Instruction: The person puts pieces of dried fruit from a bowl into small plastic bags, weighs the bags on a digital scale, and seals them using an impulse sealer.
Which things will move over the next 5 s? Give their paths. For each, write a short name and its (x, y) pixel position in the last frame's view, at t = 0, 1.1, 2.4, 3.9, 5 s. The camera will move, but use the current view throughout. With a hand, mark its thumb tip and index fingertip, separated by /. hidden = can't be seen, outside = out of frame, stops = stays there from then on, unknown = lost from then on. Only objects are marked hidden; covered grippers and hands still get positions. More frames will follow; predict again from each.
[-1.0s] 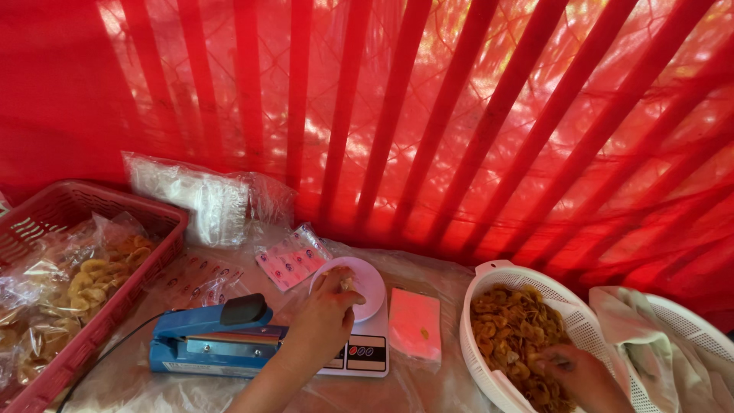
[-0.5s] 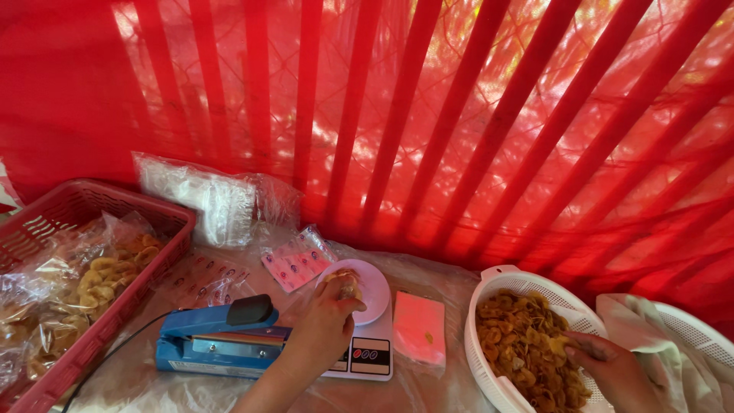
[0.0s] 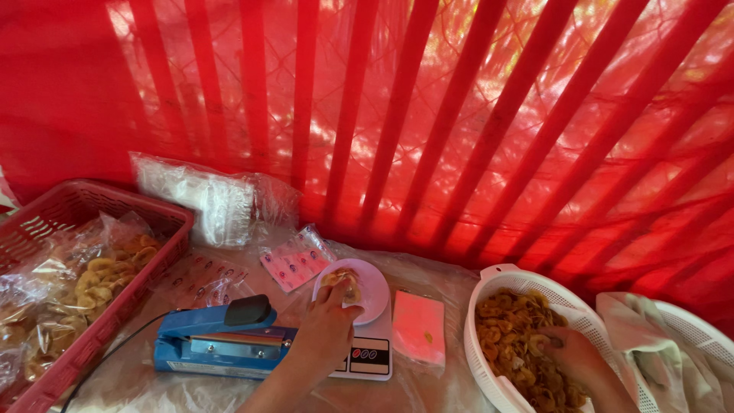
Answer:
small clear plastic bag of dried fruit: (343, 287) (372, 301) (364, 307) (352, 299) (355, 301)
pinch of dried fruit slices: (539, 343) (383, 301) hidden hidden hidden
left hand: (347, 326)/(360, 311) (372, 295)/(383, 280) (363, 306)/(373, 296) (329, 342)/(341, 307) (334, 342)/(343, 308)
right hand: (539, 347)/(540, 336) (395, 305)/(390, 293) (562, 312)/(558, 297) (354, 317)/(357, 306) (376, 327)/(381, 322)

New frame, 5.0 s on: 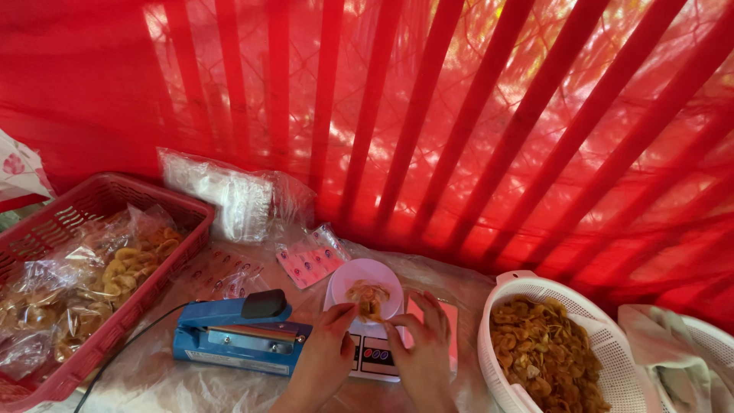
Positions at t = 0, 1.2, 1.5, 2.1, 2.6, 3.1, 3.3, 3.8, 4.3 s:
small clear plastic bag of dried fruit: (368, 301) (371, 301) (380, 306) (405, 327) (402, 335) (393, 357) (392, 355) (373, 357) (363, 364)
left hand: (346, 341)/(356, 307) (352, 336)/(364, 314) (363, 308)/(356, 299) (384, 290)/(381, 276) (383, 313)/(403, 316) (372, 327)/(395, 327) (368, 327)/(391, 328) (354, 326)/(375, 329) (333, 335)/(347, 331)
right hand: (388, 328)/(393, 324) (399, 347)/(384, 318) (405, 318)/(410, 307) (421, 316)/(420, 298) (437, 314)/(434, 305) (420, 347)/(415, 341) (421, 344)/(415, 339) (414, 331)/(398, 329) (384, 335)/(373, 331)

